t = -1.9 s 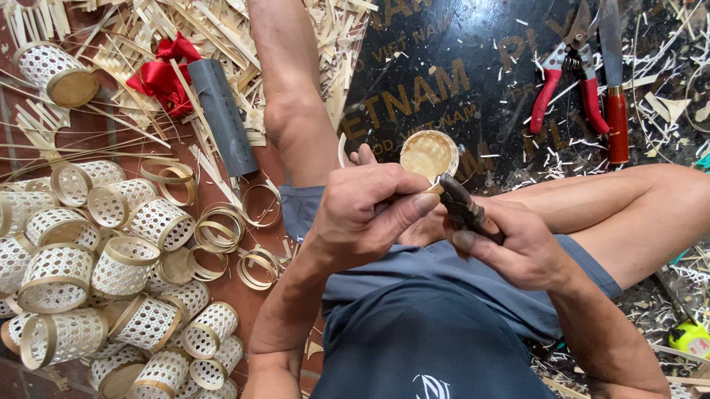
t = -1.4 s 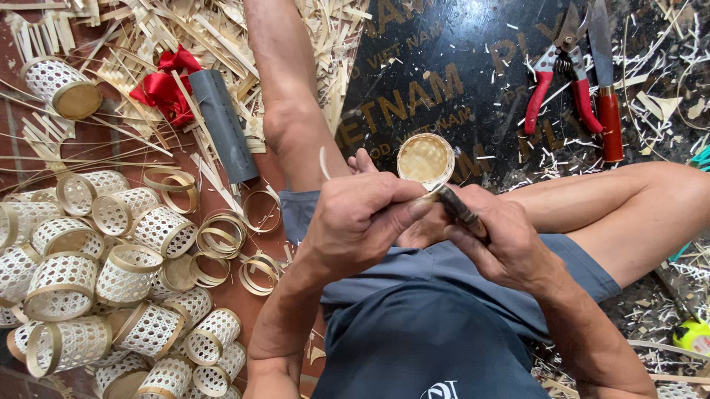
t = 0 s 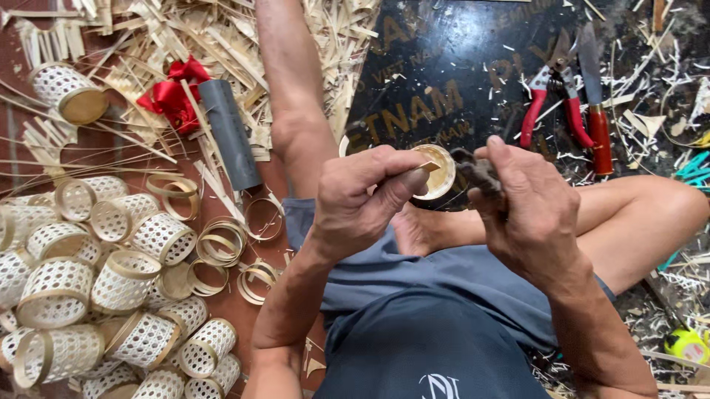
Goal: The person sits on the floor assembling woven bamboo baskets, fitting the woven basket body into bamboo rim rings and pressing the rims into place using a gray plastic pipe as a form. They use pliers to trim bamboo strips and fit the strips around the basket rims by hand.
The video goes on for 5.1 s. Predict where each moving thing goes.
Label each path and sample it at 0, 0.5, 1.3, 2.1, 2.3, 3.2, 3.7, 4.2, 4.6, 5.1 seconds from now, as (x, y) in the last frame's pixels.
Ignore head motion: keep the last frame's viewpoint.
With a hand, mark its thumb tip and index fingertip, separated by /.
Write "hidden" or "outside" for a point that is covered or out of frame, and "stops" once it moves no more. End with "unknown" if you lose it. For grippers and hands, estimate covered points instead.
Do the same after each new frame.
small woven bamboo basket: (433, 172) (433, 172) (433, 172) (433, 172) (433, 172) (433, 172) (435, 190) (436, 195) (435, 197) (421, 179)
thin bamboo strip: (422, 166) (393, 174) (419, 186) (350, 170) (330, 171) (536, 167) (517, 165) (465, 160) (464, 157) (450, 152)
dark-handled pliers: (479, 177) (467, 199) (443, 200) hidden hidden hidden hidden hidden hidden hidden
left hand: (420, 174)/(427, 159) (435, 190)/(435, 180) (420, 198)/(419, 186) (255, 172)/(280, 164) (191, 169)/(214, 152) (407, 186)/(395, 155) (400, 194)/(418, 166) (409, 200)/(425, 173) (409, 201)/(433, 172) (397, 168)/(403, 146)
right hand: (478, 190)/(494, 144) (454, 227)/(449, 202) (455, 210)/(462, 175) unknown

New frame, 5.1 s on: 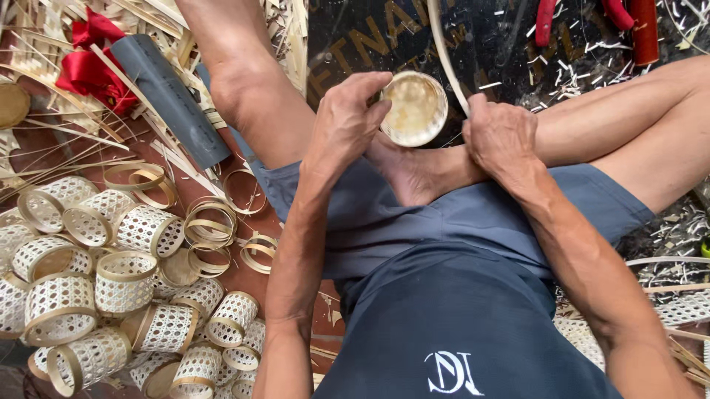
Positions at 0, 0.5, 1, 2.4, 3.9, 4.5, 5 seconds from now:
thin bamboo strip: (446, 61) (419, 147) (441, 172) (415, 82) (408, 80) stops
left hand: (381, 98)/(384, 68) (313, 99)/(327, 71) (361, 196)/(374, 191) (408, 149)/(414, 137) (398, 150)/(414, 134) (396, 155)/(411, 140) (397, 159)/(413, 141)
right hand: (467, 119)/(484, 109) (508, 148)/(500, 144) (527, 158)/(504, 147) (451, 154)/(440, 138) (434, 146)/(429, 136) (434, 134)/(431, 127) (446, 101)/(447, 74)

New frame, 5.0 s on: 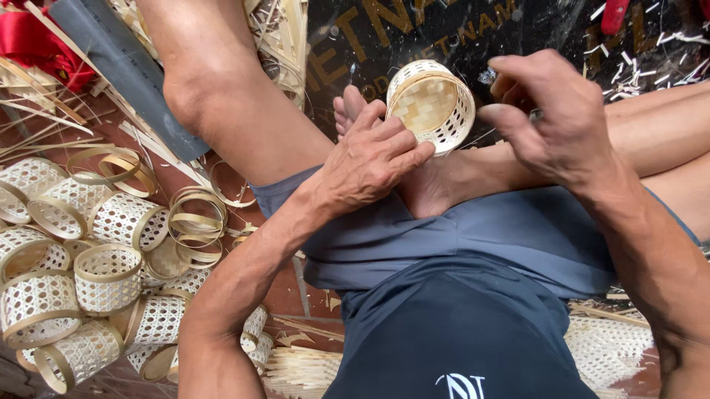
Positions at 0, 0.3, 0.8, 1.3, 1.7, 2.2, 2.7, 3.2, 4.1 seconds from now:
small woven bamboo basket: (430, 106) (427, 105) (429, 104) (428, 106) (425, 105) (426, 103) (420, 128) (453, 141) (453, 128)
thin bamboo strip: (430, 75) (422, 74) (427, 74) (426, 76) (425, 75) (427, 74) (425, 104) (473, 58) (580, 30)
red-handled pruning shears: (616, 16) (616, 16) (616, 16) (616, 16) (616, 16) (616, 16) (616, 16) (616, 16) (630, 99)
left hand: (411, 165)/(432, 147) (413, 162)/(433, 143) (414, 159)/(432, 143) (412, 154)/(421, 145) (414, 156)/(426, 145) (428, 156)/(426, 150) (412, 173)/(418, 165) (437, 183)/(456, 178) (610, 33)/(602, 19)
right hand: (480, 108)/(487, 75) (446, 77)/(459, 76) (468, 156)/(450, 137) (454, 157)/(446, 138) (447, 162)/(458, 146) (452, 157)/(452, 145) (433, 199)/(436, 187) (635, 46)/(638, 3) (586, 141)/(654, 64)

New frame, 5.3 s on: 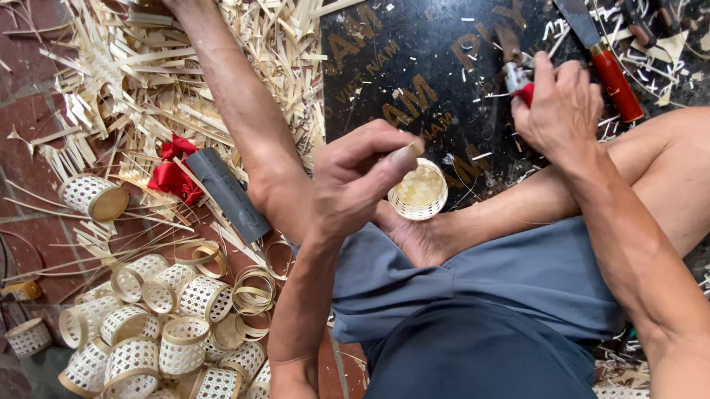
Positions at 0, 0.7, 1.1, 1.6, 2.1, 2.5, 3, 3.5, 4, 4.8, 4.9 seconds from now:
thin bamboo strip: (413, 150) (428, 215) (415, 164) (415, 163) (415, 165) (414, 165) stops
red-handled pruning shears: (517, 78) (488, 137) stops
left hand: (408, 153)/(415, 148) (365, 282)/(369, 267) (409, 247)/(418, 227) (418, 228)/(424, 212) (421, 224)/(417, 221) (422, 226)/(416, 223) (417, 222)/(415, 220) (415, 220)/(415, 186) (408, 220)/(419, 211) (404, 222)/(414, 211) (404, 221)/(413, 211)
right hand: (516, 93)/(542, 49) (527, 230)/(506, 224) (462, 228)/(451, 217) (461, 228)/(446, 213) (459, 227)/(446, 214) (453, 228)/(440, 215) (437, 218)/(432, 208) (427, 214)/(424, 206) (436, 216)/(428, 207) (440, 214)/(432, 206) (443, 215)/(432, 206)

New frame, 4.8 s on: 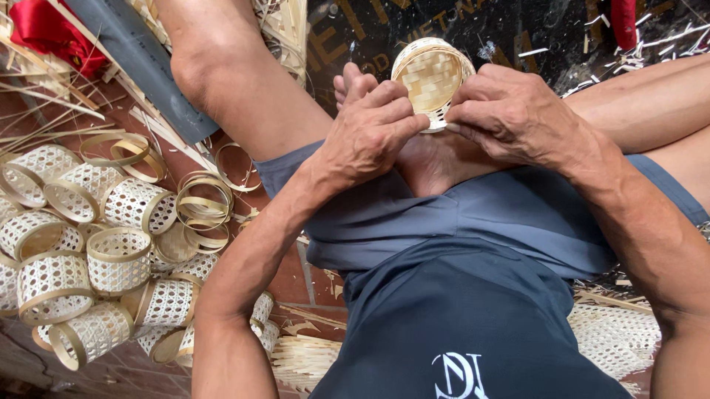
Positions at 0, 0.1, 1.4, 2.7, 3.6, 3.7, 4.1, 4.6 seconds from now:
small woven bamboo basket: (433, 83) (433, 83) (418, 107) (414, 115) (451, 56) (448, 55) (451, 52) (479, 58)
thin bamboo strip: (433, 48) (432, 48) (414, 78) (413, 87) (457, 31) (454, 29) (458, 26) (488, 22)
left hand: (411, 135)/(427, 121) (410, 134)/(426, 121) (394, 146)/(402, 130) (399, 170)/(402, 167) (444, 116)/(440, 117) (440, 117)/(435, 116) (451, 114)/(445, 111) (471, 114)/(473, 105)
right hand: (460, 129)/(453, 117) (464, 130)/(454, 118) (450, 139)/(481, 132) (461, 172)/(459, 167) (465, 115)/(478, 112) (461, 113)/(473, 111) (471, 112)/(479, 108) (512, 109)/(500, 93)

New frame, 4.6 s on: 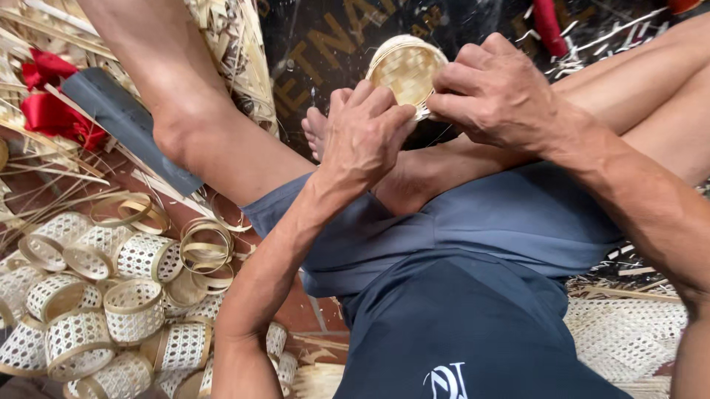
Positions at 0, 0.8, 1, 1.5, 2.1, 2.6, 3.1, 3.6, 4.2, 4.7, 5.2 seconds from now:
small woven bamboo basket: (407, 75) (406, 79) (405, 84) (408, 75) (413, 78) (420, 77) (402, 101) (409, 108) (409, 116) (416, 110) (415, 114)
thin bamboo strip: (407, 45) (406, 59) (387, 62) (386, 55) (413, 46) (418, 43) (400, 74) (406, 75) (406, 76) (411, 78) (414, 82)
left hand: (412, 123)/(412, 115) (410, 125)/(418, 111) (408, 126)/(420, 114) (409, 124)/(408, 111) (359, 122)/(363, 105) (375, 130)/(364, 112) (397, 114)/(380, 80) (386, 99)/(390, 69) (376, 112)/(372, 84) (380, 134)/(370, 98) (393, 139)/(379, 105)
right hand: (446, 114)/(431, 102) (438, 123)/(450, 112) (452, 122)/(454, 113) (436, 124)/(432, 110) (439, 126)/(441, 119) (445, 126)/(437, 116) (439, 84)/(446, 90) (417, 80)/(439, 84) (443, 83)/(440, 85) (465, 87)/(463, 81) (453, 104)/(452, 93)

